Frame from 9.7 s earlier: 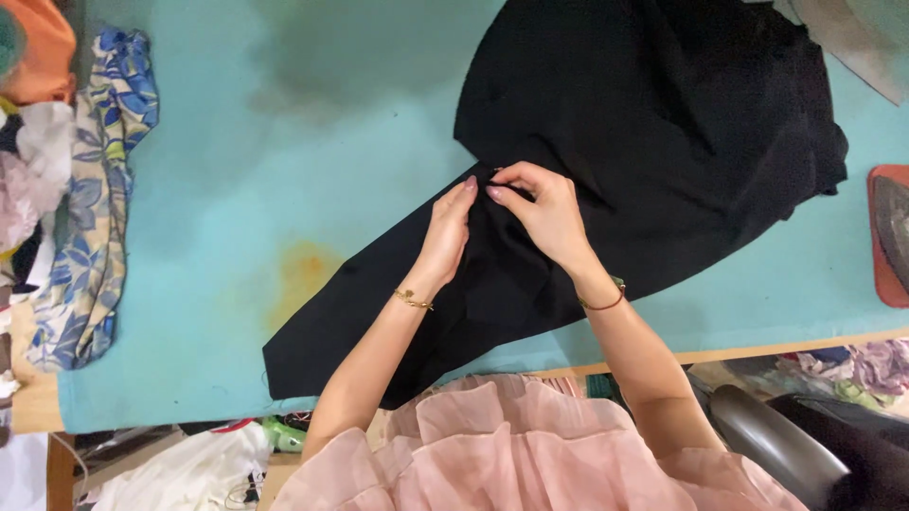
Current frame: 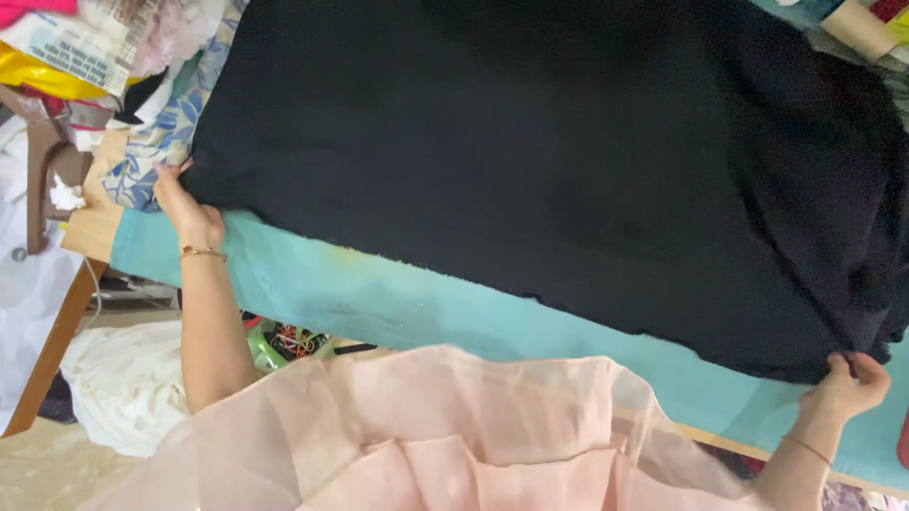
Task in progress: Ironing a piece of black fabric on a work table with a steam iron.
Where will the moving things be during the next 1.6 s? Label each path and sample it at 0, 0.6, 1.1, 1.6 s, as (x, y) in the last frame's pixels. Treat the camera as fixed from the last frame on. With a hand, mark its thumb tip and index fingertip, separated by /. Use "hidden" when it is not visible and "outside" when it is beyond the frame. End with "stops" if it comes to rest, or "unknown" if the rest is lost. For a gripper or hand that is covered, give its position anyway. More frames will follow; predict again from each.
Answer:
large black fabric piece: (554, 156) (511, 156) (519, 188) (545, 189)
blue floral patterned cloth: (173, 121) (173, 121) (173, 121) (214, 113)
left hand: (158, 168)/(177, 169) (190, 177)/(152, 177) (175, 221)/(149, 216) (200, 188)/(185, 186)
right hand: (825, 359)/(850, 355) (783, 317)/(850, 314) unknown

